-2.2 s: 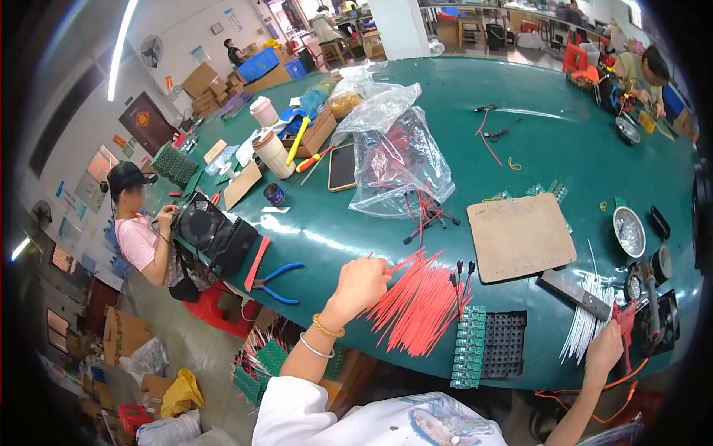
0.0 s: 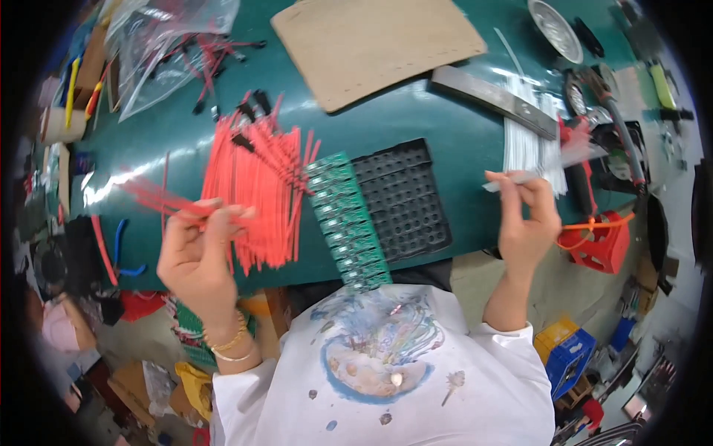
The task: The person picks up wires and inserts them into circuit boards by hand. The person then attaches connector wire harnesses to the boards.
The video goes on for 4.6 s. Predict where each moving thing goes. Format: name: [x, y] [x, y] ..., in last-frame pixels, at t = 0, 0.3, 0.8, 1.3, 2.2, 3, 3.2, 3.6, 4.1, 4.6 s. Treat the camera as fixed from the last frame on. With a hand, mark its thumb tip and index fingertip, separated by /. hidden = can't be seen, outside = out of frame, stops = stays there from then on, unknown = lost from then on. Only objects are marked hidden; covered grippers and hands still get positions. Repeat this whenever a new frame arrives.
bunch of red wires: [189, 204] [257, 216] [274, 196] [227, 281] [322, 136] [324, 134] [324, 133] [322, 131] [302, 132] [318, 142]
bunch of white wires: [540, 169] [422, 237] [394, 236] [482, 277] [408, 109] [407, 110] [407, 110] [405, 111] [379, 98] [376, 105]
left hand: [215, 210]/[214, 199] [303, 245]/[298, 224] [305, 262]/[294, 215] [274, 258]/[267, 244] [314, 158]/[302, 153] [314, 153]/[306, 147] [316, 152]/[308, 147] [318, 152]/[307, 147] [310, 177]/[299, 170] [315, 171]/[302, 165]
right hand: [507, 181]/[510, 181] [375, 276]/[374, 264] [345, 304]/[343, 295] [419, 253]/[415, 252] [365, 145]/[373, 137] [360, 147]/[368, 139] [359, 147]/[367, 139] [358, 149]/[365, 140] [356, 146]/[364, 133] [356, 151]/[365, 144]

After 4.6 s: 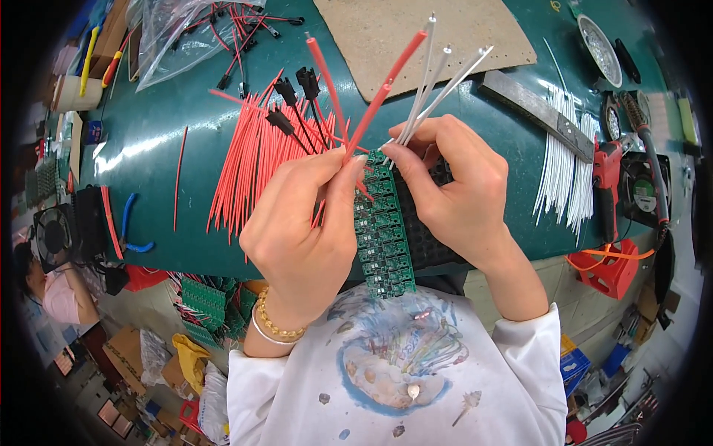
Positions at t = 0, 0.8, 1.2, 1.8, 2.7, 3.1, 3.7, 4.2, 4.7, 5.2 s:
bunch of red wires: [356, 134] [364, 131] [363, 135] [347, 124] [333, 131] [342, 128] [336, 142] [336, 152] [337, 152] [331, 151]
bunch of white wires: [423, 103] [404, 103] [417, 114] [420, 112] [403, 112] [406, 115] [404, 117] [405, 131] [411, 142] [403, 138]
left hand: [350, 165]/[337, 157] [359, 161]/[346, 156] [356, 159]/[343, 153] [349, 169]/[336, 161] [361, 182]/[351, 179] [365, 181]/[353, 178] [345, 198]/[339, 195] [348, 202]/[335, 199] [348, 202]/[336, 202] [364, 196]/[353, 190]
right hand: [395, 148]/[408, 142] [390, 151]/[399, 140] [389, 152]/[402, 146] [392, 151]/[401, 146] [398, 166]/[412, 164] [399, 167]/[412, 166] [395, 163]/[409, 161] [400, 167]/[414, 159] [392, 174]/[408, 175] [392, 178]/[406, 175]

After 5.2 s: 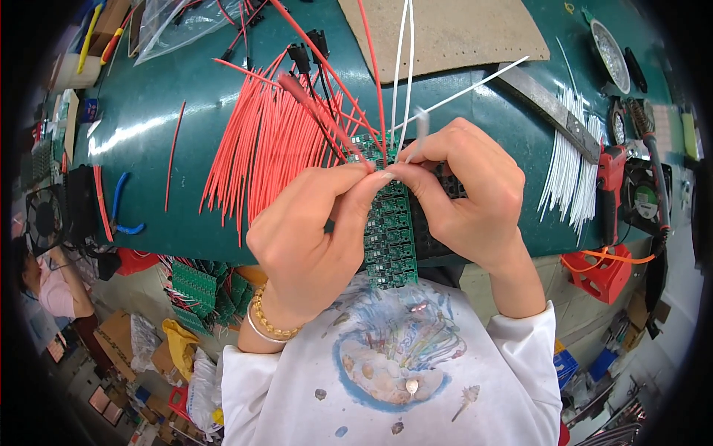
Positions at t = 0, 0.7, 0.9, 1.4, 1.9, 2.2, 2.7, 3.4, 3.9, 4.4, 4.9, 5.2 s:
bunch of red wires: [340, 128] [346, 90] stops
bunch of white wires: [417, 120] [401, 90] stops
bunch of red wires: hidden hidden hidden [233, 130] [181, 151] [135, 175] [145, 184] [223, 216] [376, 185] [381, 170] [365, 145] [368, 160]
bunch of white wires: hidden hidden [579, 175] [591, 193] [628, 236] [636, 237] [596, 206] [544, 227] [501, 220] [498, 217] [488, 193] [501, 227]
left hand: [371, 179]/[359, 172] [215, 165]/[203, 155] [233, 162]/[223, 149] [225, 155]/[218, 156] [185, 170]/[182, 147] [161, 174]/[159, 167] [178, 184]/[168, 175] [289, 215]/[285, 197] [375, 201]/[364, 191] [377, 197]/[366, 190] [369, 201]/[361, 191] [381, 217]/[369, 207]
right hand: [400, 162]/[417, 160] [584, 181]/[594, 180] [579, 176]/[588, 177] [596, 190]/[599, 194] [623, 244]/[617, 240] [622, 231]/[622, 216] [562, 195]/[568, 192] [486, 211]/[494, 205] [421, 198]/[434, 187] [420, 200]/[431, 186] [427, 198]/[436, 188] [423, 217]/[438, 205]

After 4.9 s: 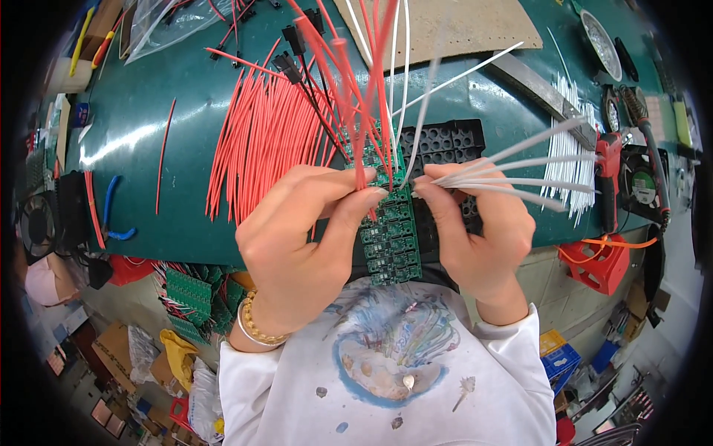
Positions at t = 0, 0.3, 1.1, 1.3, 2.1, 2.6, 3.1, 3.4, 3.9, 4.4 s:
bunch of red wires: [360, 134] [365, 150] [428, 170] [432, 174] [372, 149] [408, 173] [420, 174] [421, 156] [274, 260] [341, 291]
bunch of white wires: [490, 178] [506, 213] [497, 222] [497, 213] [491, 260] [501, 240] [501, 240] [493, 203] [542, 246] [517, 253]
left hand: [366, 193]/[357, 182] [379, 209]/[367, 198] [381, 202]/[377, 190] [380, 204]/[378, 190] [377, 215]/[368, 202] [389, 226]/[375, 219] [387, 225]/[383, 215] [380, 224]/[380, 208] [360, 250]/[349, 237] [382, 253]/[373, 241]
right hand: [426, 188]/[436, 175] [423, 208]/[439, 193] [422, 204]/[429, 190] [422, 202]/[426, 188] [424, 217]/[438, 205] [419, 223]/[431, 216] [413, 224]/[427, 214] [423, 215]/[435, 201] [450, 229]/[474, 218] [436, 231]/[457, 220]

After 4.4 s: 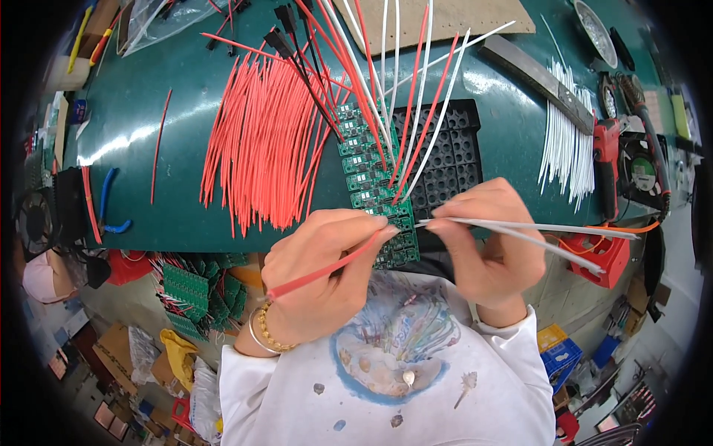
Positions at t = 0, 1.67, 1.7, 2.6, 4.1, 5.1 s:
bunch of red wires: [334, 265] [432, 113] stops
bunch of white wires: [518, 230] [457, 114] stops
red and black connector harness: hidden [261, 229] [273, 240] [325, 213] [349, 256] [395, 187]
left hand: [379, 236]/[369, 222] [235, 241]/[225, 229] [246, 250]/[236, 238] [289, 249]/[274, 230] [317, 236]/[332, 204] [338, 191]/[343, 163]
right hand: [434, 213]/[455, 199] [339, 259]/[285, 227] [331, 260]/[277, 230] [337, 251]/[340, 243] [370, 217]/[371, 186] [392, 197]/[385, 169]

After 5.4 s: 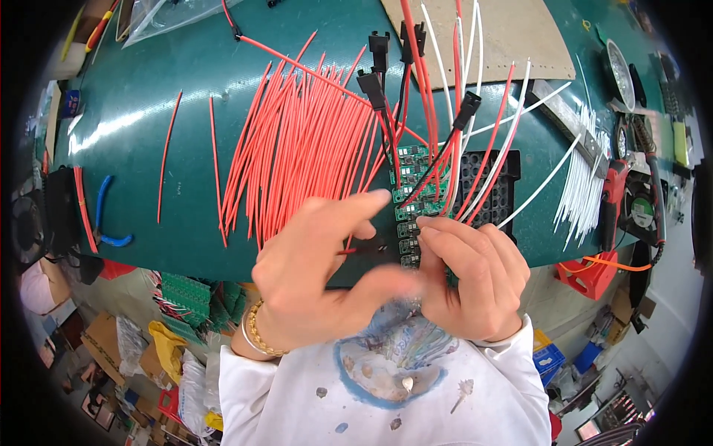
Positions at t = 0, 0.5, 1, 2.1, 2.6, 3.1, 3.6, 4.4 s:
red and black connector harness: [362, 251] [367, 304] [460, 299] [433, 316] [431, 298] [413, 238] [415, 192] [415, 192]
red and black connector harness: [230, 19] [230, 19] [230, 19] [230, 19] [230, 19] [230, 19] [230, 19] [351, 301]
left hand: [370, 245]/[371, 194] [394, 313]/[347, 201] [390, 298]/[401, 283] [377, 293]/[393, 270] [374, 274]/[391, 255] [388, 237]/[387, 223] [240, 48]/[222, 46] [286, 347]/[308, 338]
right hand: [429, 240]/[435, 223] [417, 300]/[425, 276] [425, 304]/[438, 281] [430, 300]/[435, 278] [431, 293]/[432, 262] [437, 266]/[441, 252] [444, 256]/[445, 261] [392, 330]/[378, 319]

